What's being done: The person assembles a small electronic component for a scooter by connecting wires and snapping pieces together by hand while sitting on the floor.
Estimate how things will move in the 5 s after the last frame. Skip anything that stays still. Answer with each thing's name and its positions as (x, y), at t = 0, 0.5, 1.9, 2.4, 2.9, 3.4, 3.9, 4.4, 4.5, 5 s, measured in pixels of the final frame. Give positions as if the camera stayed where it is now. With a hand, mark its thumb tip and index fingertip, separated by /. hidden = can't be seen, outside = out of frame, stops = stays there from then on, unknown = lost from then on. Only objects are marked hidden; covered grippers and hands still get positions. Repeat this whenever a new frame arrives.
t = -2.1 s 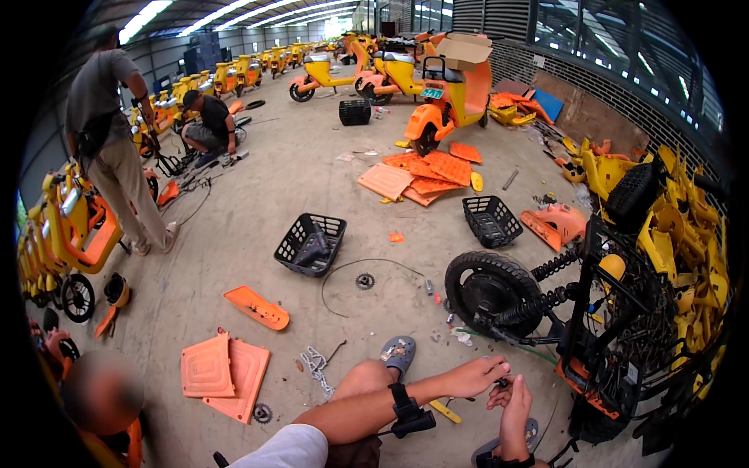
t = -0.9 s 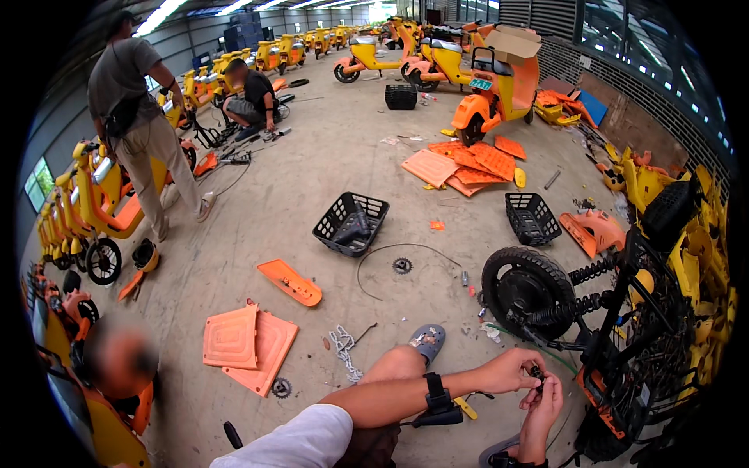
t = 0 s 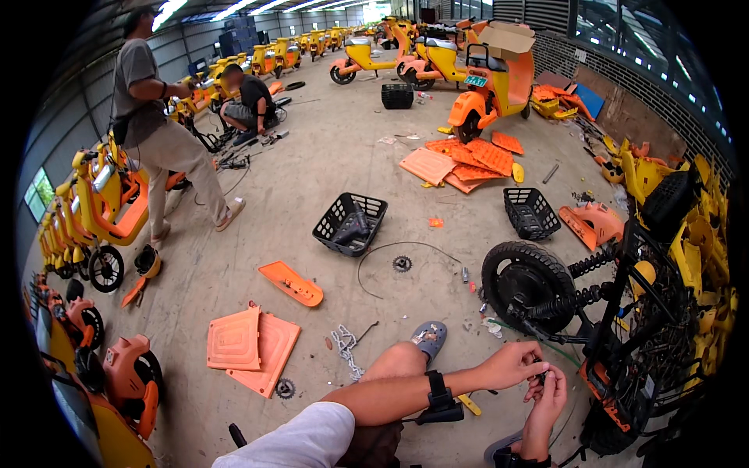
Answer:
left hand: (546, 364)/(538, 362) (546, 362)/(536, 363) (539, 358)/(526, 363) (536, 359)/(519, 370) (534, 377)/(532, 369) (535, 385)/(537, 376) (534, 378)/(535, 372) (538, 377)/(539, 374) (538, 377)/(539, 375) (537, 371)/(532, 374)
right hand: (552, 372)/(546, 367) (555, 372)/(543, 366) (533, 380)/(539, 371) (532, 386)/(540, 377) (547, 378)/(540, 375) (551, 378)/(541, 376) (547, 375)/(539, 371) stops

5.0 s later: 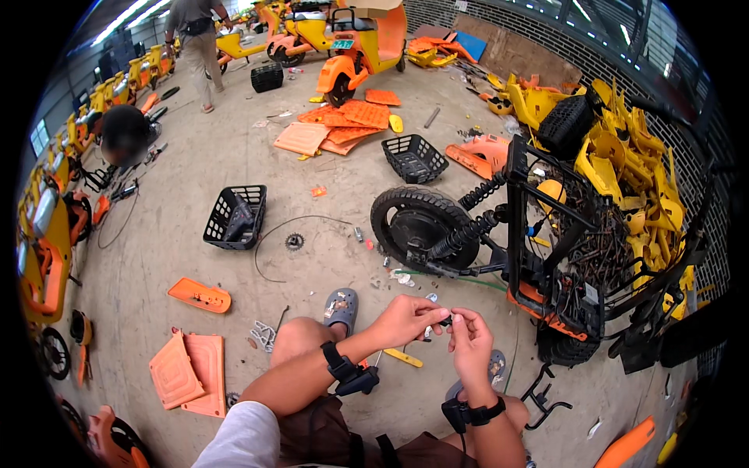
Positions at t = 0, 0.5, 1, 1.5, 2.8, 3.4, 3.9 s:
small black electrical connector: (446, 321) (434, 322) (445, 331) (448, 332) (366, 287) hidden hidden
left hand: (446, 313)/(445, 317) (434, 304)/(426, 330) (443, 322)/(444, 328) (446, 326)/(450, 325) (362, 285)/(368, 278) (340, 287)/(347, 289) (397, 311)/(395, 311)
right hand: (458, 317)/(454, 311) (442, 330)/(448, 320) (457, 328)/(455, 319) (461, 328)/(453, 322) outside outside (494, 422)/(487, 418)

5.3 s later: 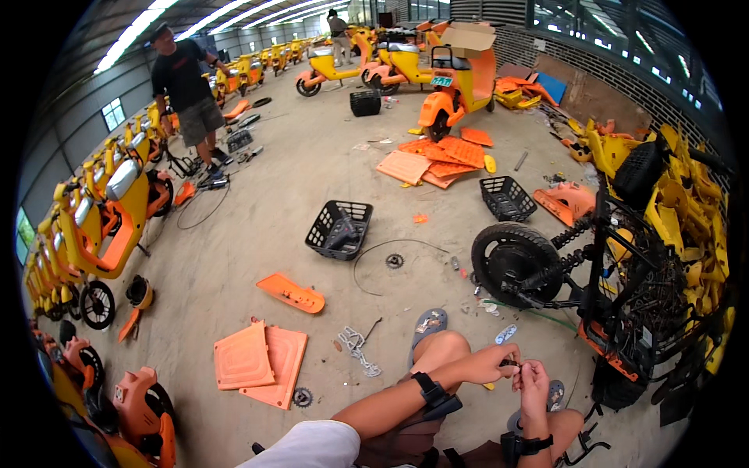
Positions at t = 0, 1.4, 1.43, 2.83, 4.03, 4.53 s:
small black electrical connector: (510, 364) (485, 317) (484, 318) (521, 359) (556, 323) (555, 324)
left hand: (516, 369)/(515, 363) (488, 304)/(482, 315) (489, 303)/(483, 314) (525, 346)/(521, 354) (558, 319)/(561, 311) (559, 321)/(558, 316)
right hand: (526, 364)/(521, 365) (499, 319)/(487, 321) (500, 317)/(486, 320) (532, 363)/(524, 358) (570, 319)/(561, 316) (574, 320)/(565, 315)

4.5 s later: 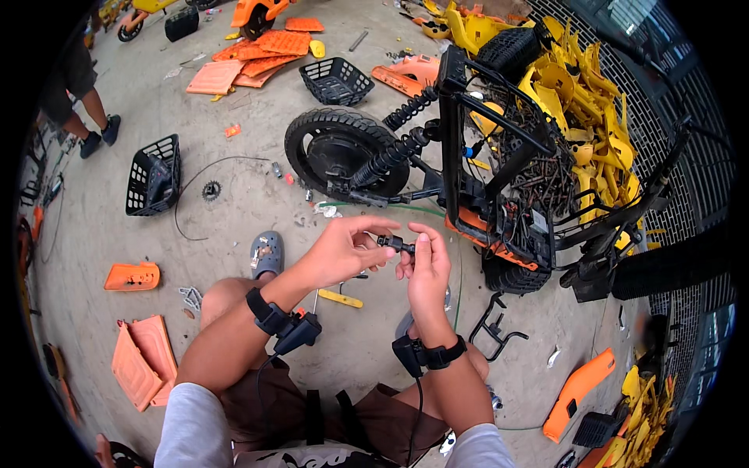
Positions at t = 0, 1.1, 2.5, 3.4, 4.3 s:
small black electrical connector: (394, 243) (391, 242) (428, 243) (407, 241) (389, 244)
left hand: (396, 243)/(396, 232) (389, 223)/(382, 250) (415, 238)/(420, 238) (400, 237)/(405, 235) (388, 224)/(377, 254)
right hand: (425, 233)/(411, 226) (409, 245)/(411, 231) (454, 240)/(454, 226) (425, 243)/(425, 237) (406, 245)/(402, 240)

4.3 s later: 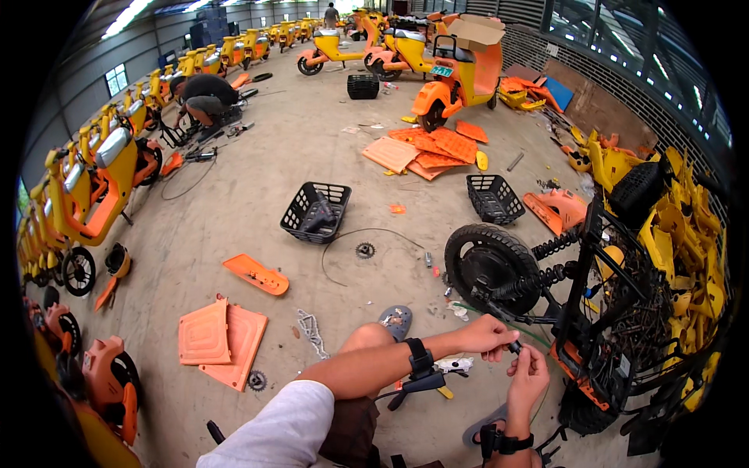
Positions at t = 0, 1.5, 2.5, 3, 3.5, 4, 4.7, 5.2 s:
small black electrical connector: (514, 346) (502, 339) (517, 347) (514, 342) (503, 345) (529, 353) (524, 346) (519, 345)
left hand: (520, 331)/(502, 351) (506, 324)/(482, 347) (522, 330)/(497, 348) (516, 326)/(493, 353) (497, 348)/(500, 343) (529, 342)/(528, 344) (522, 333)/(520, 335) (523, 329)/(510, 343)
right hand: (526, 350)/(523, 347) (514, 343)/(513, 337) (526, 354)/(528, 348) (523, 351)/(528, 344) (520, 337)/(515, 335) (543, 345)/(535, 343) (540, 342)/(533, 338) (537, 340)/(531, 337)

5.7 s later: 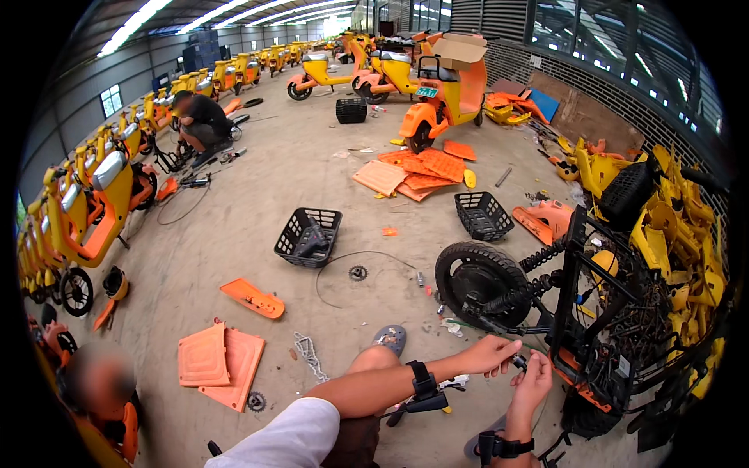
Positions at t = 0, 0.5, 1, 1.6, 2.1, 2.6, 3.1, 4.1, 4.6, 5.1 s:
small black electrical connector: (520, 362) (509, 360) (512, 359) (521, 363) (506, 359) (508, 360) (516, 362) (493, 343) stops
left hand: (520, 349)/(515, 361) (509, 350)/(505, 354) (509, 347)/(504, 354) (517, 351)/(512, 358) (507, 354)/(500, 361) (507, 349)/(497, 361) (517, 351)/(505, 367) (494, 351)/(499, 338) (497, 354)/(503, 339) (500, 352)/(504, 339)
right hand: (537, 356)/(532, 353) (527, 353)/(522, 351) (529, 351)/(522, 349) (538, 356)/(532, 354) (525, 351)/(519, 349) (526, 349)/(520, 347) (529, 358)/(523, 357) (494, 356)/(503, 344) stops

